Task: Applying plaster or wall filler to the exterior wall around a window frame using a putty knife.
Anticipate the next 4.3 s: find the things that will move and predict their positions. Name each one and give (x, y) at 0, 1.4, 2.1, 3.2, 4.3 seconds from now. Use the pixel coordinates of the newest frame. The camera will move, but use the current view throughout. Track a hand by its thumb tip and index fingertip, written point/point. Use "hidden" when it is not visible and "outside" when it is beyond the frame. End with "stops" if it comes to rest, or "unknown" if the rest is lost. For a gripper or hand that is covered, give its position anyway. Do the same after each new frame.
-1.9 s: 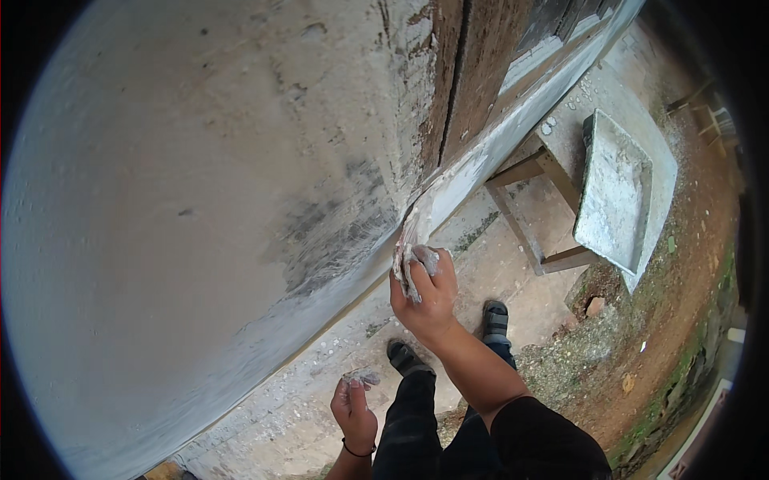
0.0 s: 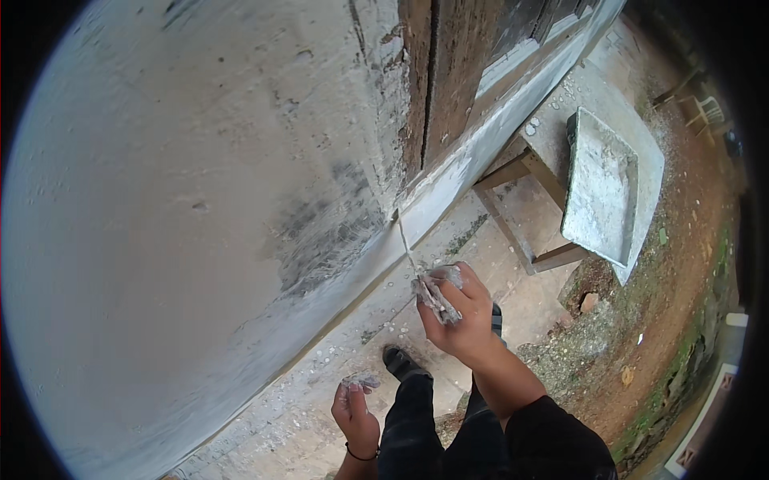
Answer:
red plaster-coated putty knife: (421, 274) (390, 265) (456, 190) (411, 278) (453, 217)
right hand: (424, 299)/(426, 285) (394, 300)/(392, 285) (477, 190)/(476, 178) (418, 308)/(422, 293) (468, 254)/(469, 260)

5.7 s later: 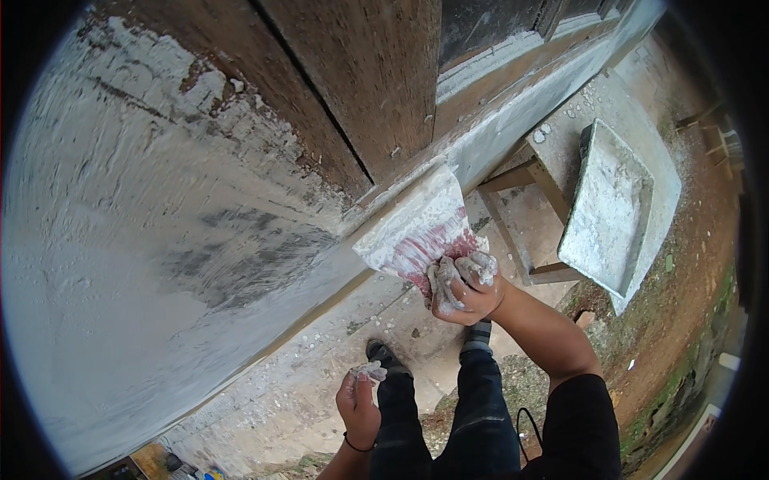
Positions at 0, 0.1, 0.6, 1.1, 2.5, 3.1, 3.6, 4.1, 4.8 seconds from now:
red plaster-coated putty knife: (423, 240) (417, 228) (427, 242) (423, 247) (402, 224) (383, 222) (389, 214) (397, 206) (414, 223)
left hand: (363, 375)/(375, 371) (363, 375)/(375, 371) (361, 375)/(376, 377) (362, 375)/(377, 377) (373, 376)/(386, 378) (375, 378)/(386, 374) (366, 372)/(383, 368) (371, 368)/(387, 360) (372, 369)/(387, 362)
right hand: (434, 288)/(432, 294) (424, 283)/(425, 287) (435, 291)/(434, 296) (435, 300)/(432, 303) (433, 277)/(419, 276) (419, 269)/(401, 262) (428, 261)/(413, 255) (437, 253)/(423, 247) (450, 274)/(437, 271)

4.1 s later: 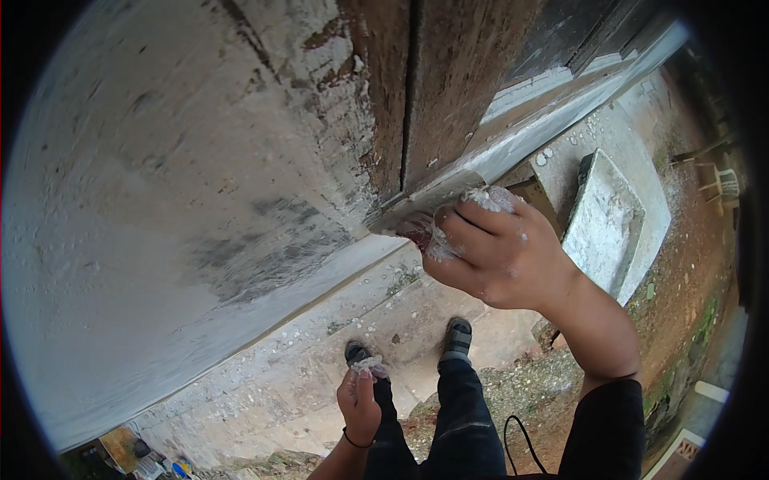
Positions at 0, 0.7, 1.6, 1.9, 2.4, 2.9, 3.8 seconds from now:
red plaster-coated putty knife: (418, 214) (433, 233) (430, 223) (416, 215) (418, 218) (451, 239) (428, 230)
left hand: (360, 371)/(377, 364) (361, 372)/(376, 366) (367, 368)/(380, 370) (365, 367)/(378, 368) (362, 375)/(378, 368) (371, 378)/(385, 376) (371, 377)/(386, 382)
right hand: (453, 264)/(440, 256) (463, 285)/(451, 281) (472, 285)/(453, 283) (452, 264)/(439, 256) (459, 261)/(438, 252) (485, 248)/(485, 234) (455, 235)/(453, 223)

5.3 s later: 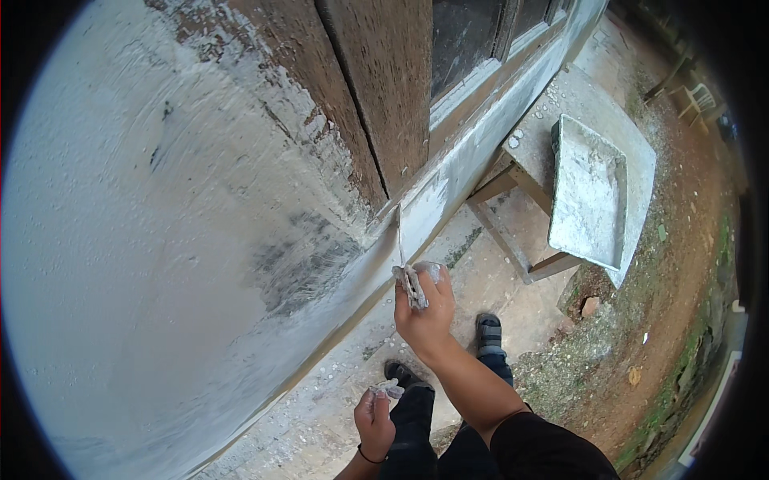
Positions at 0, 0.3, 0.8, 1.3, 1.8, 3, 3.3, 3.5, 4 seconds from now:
red plaster-coated putty knife: (405, 262) (400, 290) (461, 193) (443, 218) (376, 281) (440, 220) (402, 264) (392, 283) (427, 235)
left hand: (381, 394)/(392, 390) (404, 381)/(416, 382) (443, 360)/(454, 360) (410, 378)/(421, 372) (378, 405)/(391, 396) (394, 397)/(406, 390) (362, 408)/(376, 408) (361, 407)/(374, 409) (389, 399)/(401, 390)
right hand: (405, 283)/(409, 273) (414, 310)/(414, 300) (481, 199)/(481, 190) (445, 239)/(451, 233) (378, 308)/(380, 302) (444, 240)/(449, 228) (404, 282)/(405, 270) (401, 303)/(402, 292) (449, 244)/(451, 237)

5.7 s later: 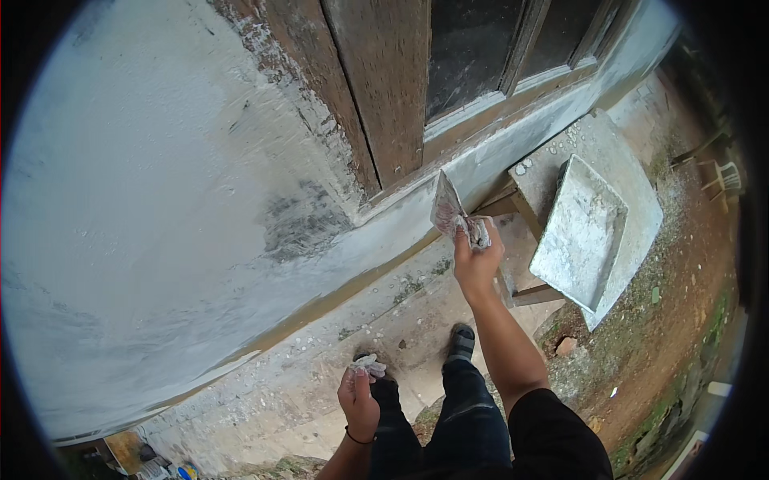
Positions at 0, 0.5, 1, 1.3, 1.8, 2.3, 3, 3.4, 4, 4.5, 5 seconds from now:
red plaster-coated putty knife: (452, 212) (387, 247) (406, 238) (435, 218) (391, 246) (397, 250) (420, 227) (364, 267) (413, 227) (401, 281) (530, 314)
left hand: (360, 370)/(374, 370) (335, 373)/(351, 370) (348, 368)/(361, 372) (361, 363)/(374, 366) (333, 364)/(347, 365) (334, 367)/(348, 365) (355, 364)/(369, 366) (342, 366)/(355, 370) (329, 365)/(341, 371) (317, 390)/(334, 393) (455, 386)/(455, 373)
right hand: (459, 231)/(465, 223) (390, 266)/(394, 260) (422, 250)/(427, 244) (447, 237)/(452, 229) (394, 267)/(397, 258) (414, 267)/(418, 262) (428, 247)/(433, 240) (370, 289)/(375, 283) (419, 250)/(426, 236) (416, 303)/(419, 293) (569, 303)/(560, 293)

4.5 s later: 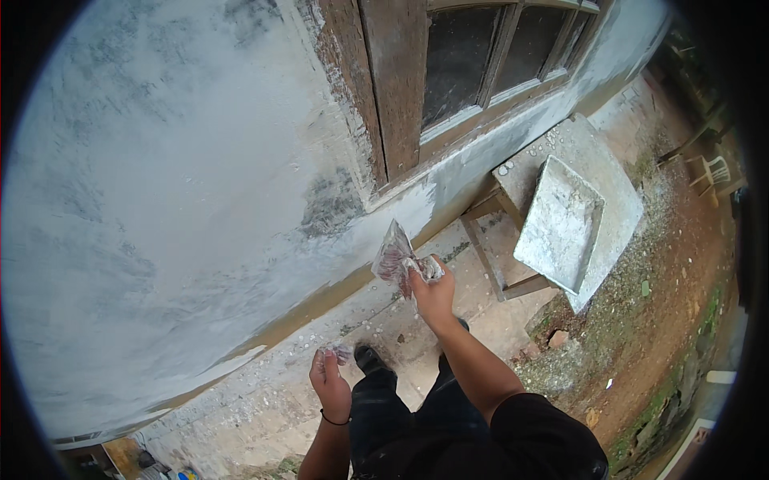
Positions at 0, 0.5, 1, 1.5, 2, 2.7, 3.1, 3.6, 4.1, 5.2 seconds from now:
red plaster-coated putty knife: (398, 257) (503, 272) (556, 300) (600, 253) (586, 220) (563, 185) (558, 196) (568, 190) (559, 195) (549, 193)
left hand: (329, 353)/(343, 356) (447, 331)/(446, 324) (428, 367)/(434, 366) (417, 397)/(422, 391) (558, 319)/(559, 317) (552, 265)/(555, 266) (558, 271)/(564, 273) (553, 274)/(558, 275) (550, 276)/(554, 277) (532, 276)/(518, 270)
right hand: (410, 275)/(413, 267) (534, 263)/(527, 256) (582, 296)/(571, 291) (615, 253)/(605, 248) (591, 217)/(594, 219) (569, 190)/(567, 187) (568, 210)/(564, 201) (575, 193)/(571, 183) (569, 207)/(565, 198) (553, 199)/(547, 191)

